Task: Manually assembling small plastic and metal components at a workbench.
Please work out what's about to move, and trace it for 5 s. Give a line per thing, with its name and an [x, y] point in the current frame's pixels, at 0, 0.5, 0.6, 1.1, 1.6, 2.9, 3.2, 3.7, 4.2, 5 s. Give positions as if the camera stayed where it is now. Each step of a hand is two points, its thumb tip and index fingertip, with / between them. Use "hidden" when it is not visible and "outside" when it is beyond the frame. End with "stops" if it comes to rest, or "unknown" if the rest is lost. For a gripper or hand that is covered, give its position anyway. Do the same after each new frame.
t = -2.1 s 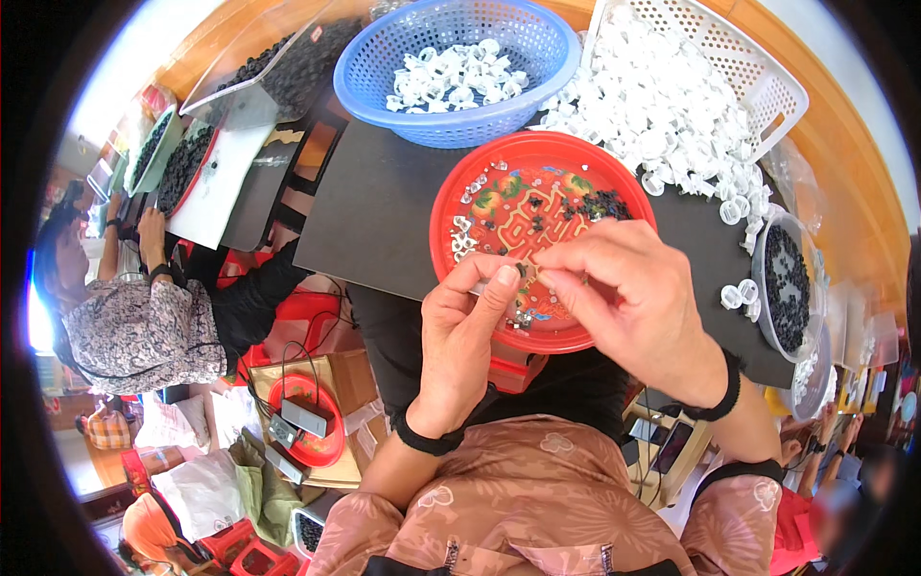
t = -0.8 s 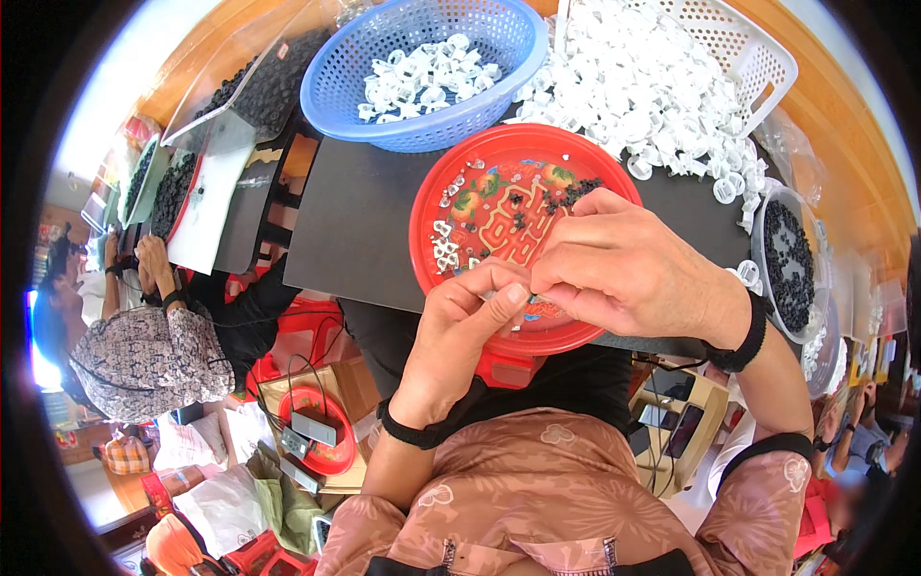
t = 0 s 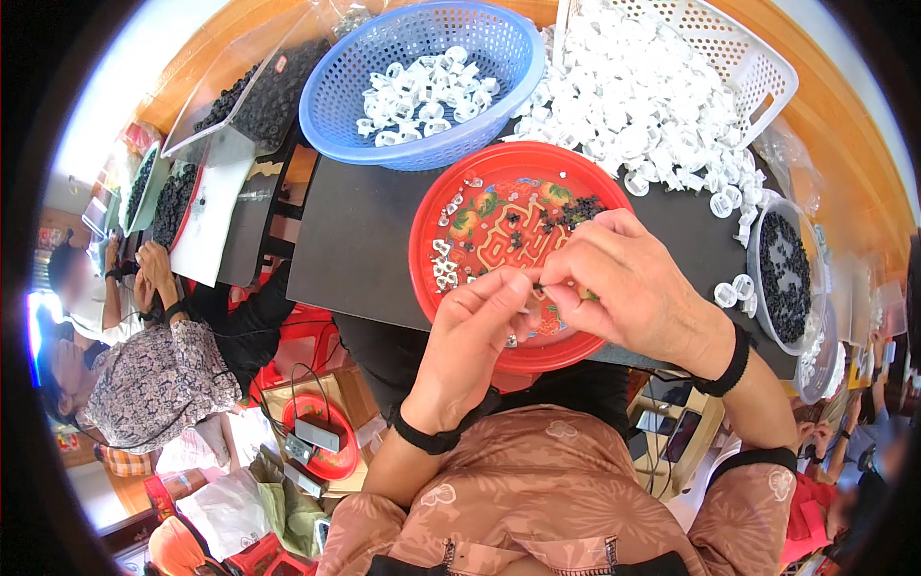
white round plastic housing: hidden [530, 281] [529, 283] [523, 283] [536, 284] [539, 307] [538, 300] [549, 286] [546, 282] [572, 297]
left hand: [522, 290]/[545, 280] [507, 270]/[541, 245] [504, 272]/[538, 247] [503, 272]/[534, 251] [517, 275]/[546, 253] [531, 281]/[541, 275] [515, 275]/[547, 265] [529, 285]/[551, 256] [536, 294]/[542, 260] [558, 307]/[559, 268]
right hand: [557, 293]/[563, 283] [552, 296]/[565, 282] [551, 297]/[566, 281] [538, 298]/[544, 283] [549, 299]/[558, 284] [563, 294]/[571, 285] [562, 307]/[576, 296] [560, 305]/[567, 288] [556, 303]/[562, 289] [590, 279]/[586, 270]

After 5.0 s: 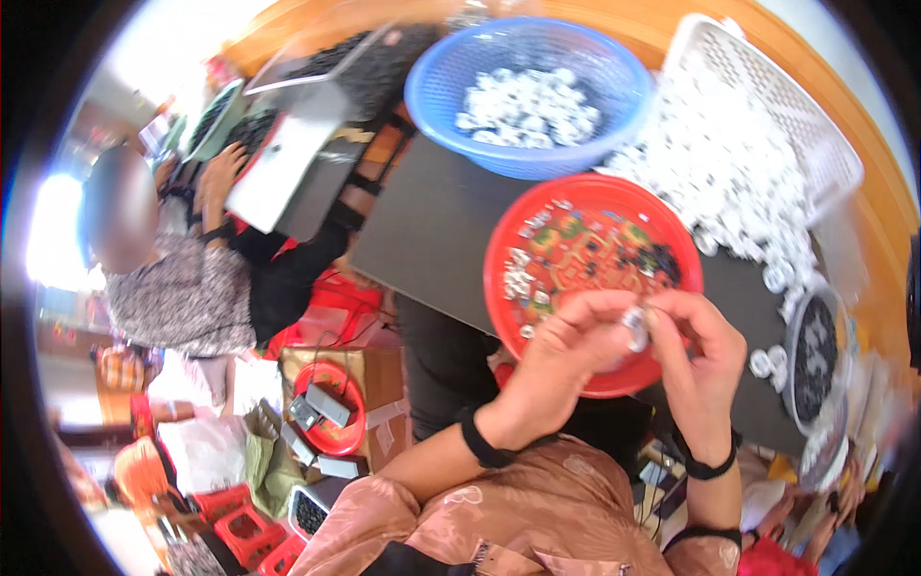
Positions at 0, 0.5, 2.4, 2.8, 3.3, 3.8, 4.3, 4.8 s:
white round plastic housing: [635, 328] [618, 321] [648, 355] hidden hidden hidden hidden hidden
left hand: [621, 334]/[628, 299] [598, 319]/[616, 293] [638, 361]/[650, 335] [573, 112]/[606, 132] [241, 332]/[273, 305] unknown
right hand: [655, 315]/[653, 306] [637, 324]/[644, 313] [651, 358]/[661, 353] [682, 390]/[684, 393] [711, 371]/[711, 377] [698, 358]/[700, 363] [688, 367]/[693, 370] [679, 372]/[688, 376]

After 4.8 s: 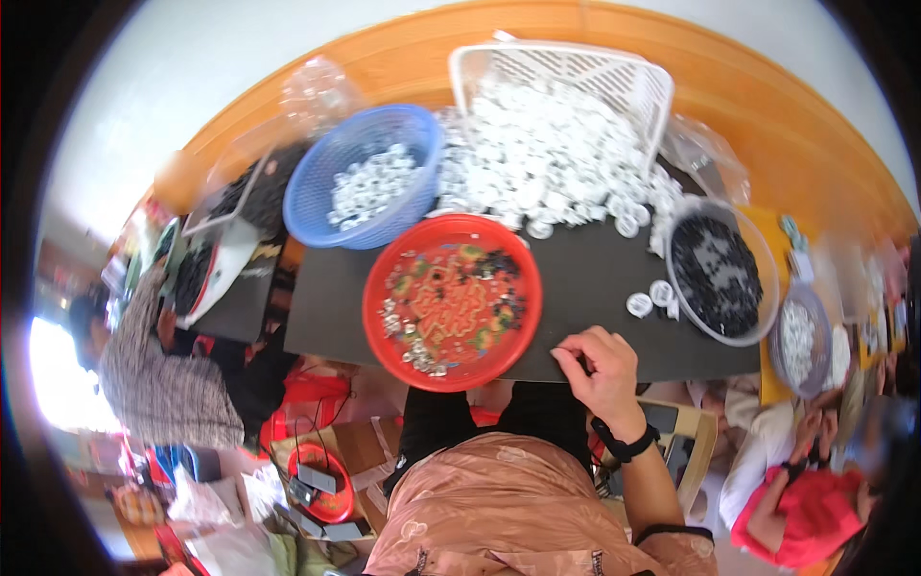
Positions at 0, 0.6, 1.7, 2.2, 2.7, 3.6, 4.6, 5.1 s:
white round plastic housing: [639, 304] [639, 304] [648, 308] [568, 341] [404, 346] [421, 333] [461, 343] [466, 334]
red round patterned tray: [452, 302] [452, 302] [452, 302] [452, 302] [452, 302] [504, 318] stops
right hand: [564, 348]/[574, 349] [555, 366]/[570, 359] [640, 320]/[651, 306] [574, 358]/[576, 339] [491, 392]/[487, 360] [546, 366]/[533, 349] [489, 328]/[489, 324] [498, 330]/[505, 324]

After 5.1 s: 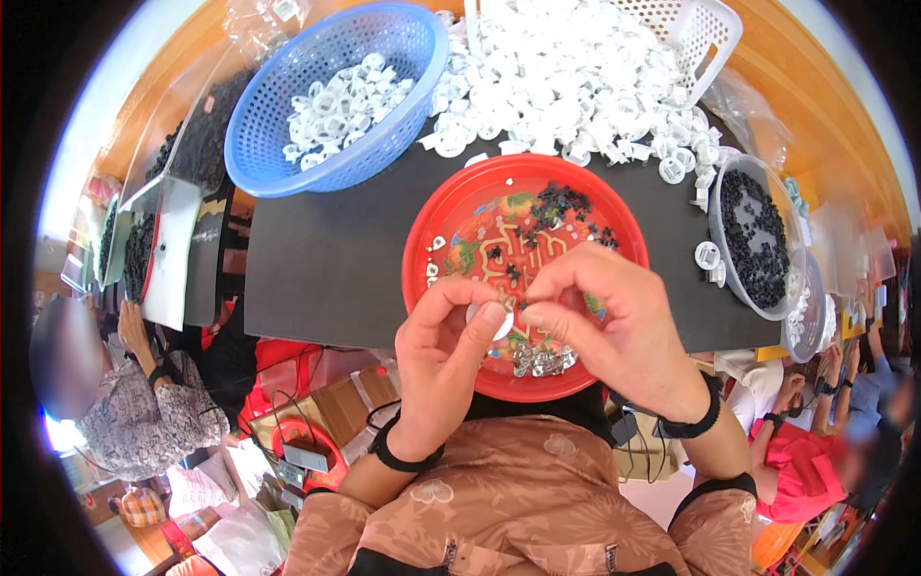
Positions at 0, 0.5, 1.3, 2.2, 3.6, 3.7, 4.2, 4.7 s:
white round plastic housing: [491, 318] [506, 306] [509, 297] [500, 307] [490, 314] [472, 311] stops
small metal clip: [511, 304] [533, 280] [512, 301] [506, 311] hidden hidden hidden hidden
left hand: [498, 312]/[498, 300] [493, 319]/[503, 284] [507, 326]/[496, 271] [486, 307]/[497, 282] [473, 311]/[494, 275] [457, 308]/[477, 271] [451, 322]/[477, 286] [461, 313]/[480, 294]
right hand: [538, 314]/[546, 303] [552, 306]/[564, 297] [531, 319]/[535, 306] [516, 333]/[522, 290] [527, 342]/[531, 290] [557, 315]/[560, 271] [546, 244]/[543, 244] [537, 241]/[537, 239]

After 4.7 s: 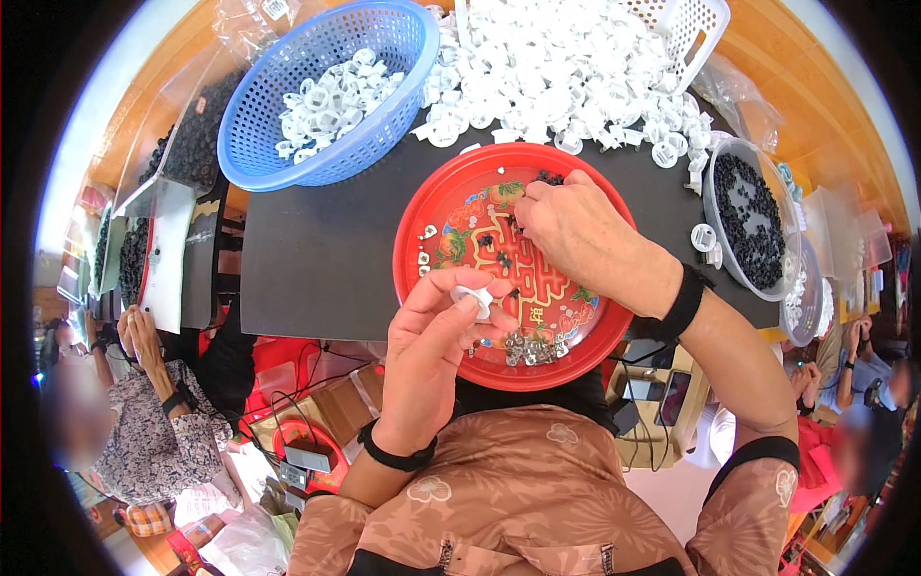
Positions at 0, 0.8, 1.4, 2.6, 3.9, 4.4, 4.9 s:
white round plastic housing: [473, 301] [468, 295] [495, 284] [507, 287] hidden hidden hidden
white round plastic housing: [702, 238] [702, 238] [702, 238] [702, 238] [679, 243] [477, 319] [412, 276]
left hand: [462, 298]/[481, 278] [489, 291]/[493, 280] [471, 277]/[500, 247] [508, 315]/[507, 263] [513, 312]/[532, 290] [498, 321]/[514, 279] [407, 280]/[448, 251]
right hand: [535, 227]/[535, 224] [542, 292]/[535, 274] [529, 300]/[541, 286] [529, 300]/[541, 293] [690, 262]/[681, 210] [522, 325]/[517, 250] [567, 294]/[573, 253]

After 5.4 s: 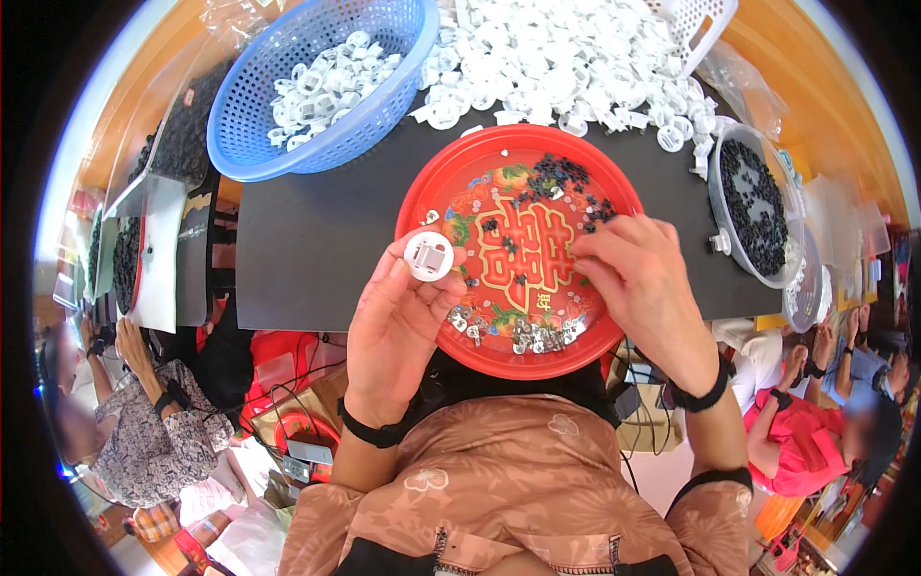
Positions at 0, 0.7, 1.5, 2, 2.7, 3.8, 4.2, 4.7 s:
white round plastic housing: [427, 255] [430, 260] [432, 259] [440, 264] [464, 270] [500, 281] [497, 267] [500, 266]
small metal clip: hidden hidden hidden hidden hidden [500, 244] [503, 268] [501, 265]
left hand: [387, 264]/[425, 234] [393, 266]/[426, 238] [394, 267]/[421, 241] [416, 266]/[439, 243] [486, 283]/[494, 252] [472, 265]/[491, 243] [472, 268]/[486, 236] [480, 269]/[492, 230]
right hand: [588, 265]/[588, 254] [557, 334]/[551, 300] [587, 228]/[581, 221] [539, 211]/[542, 210] [528, 263]/[531, 264] [522, 245]/[525, 244] [521, 266]/[524, 260] [519, 274]/[521, 264]

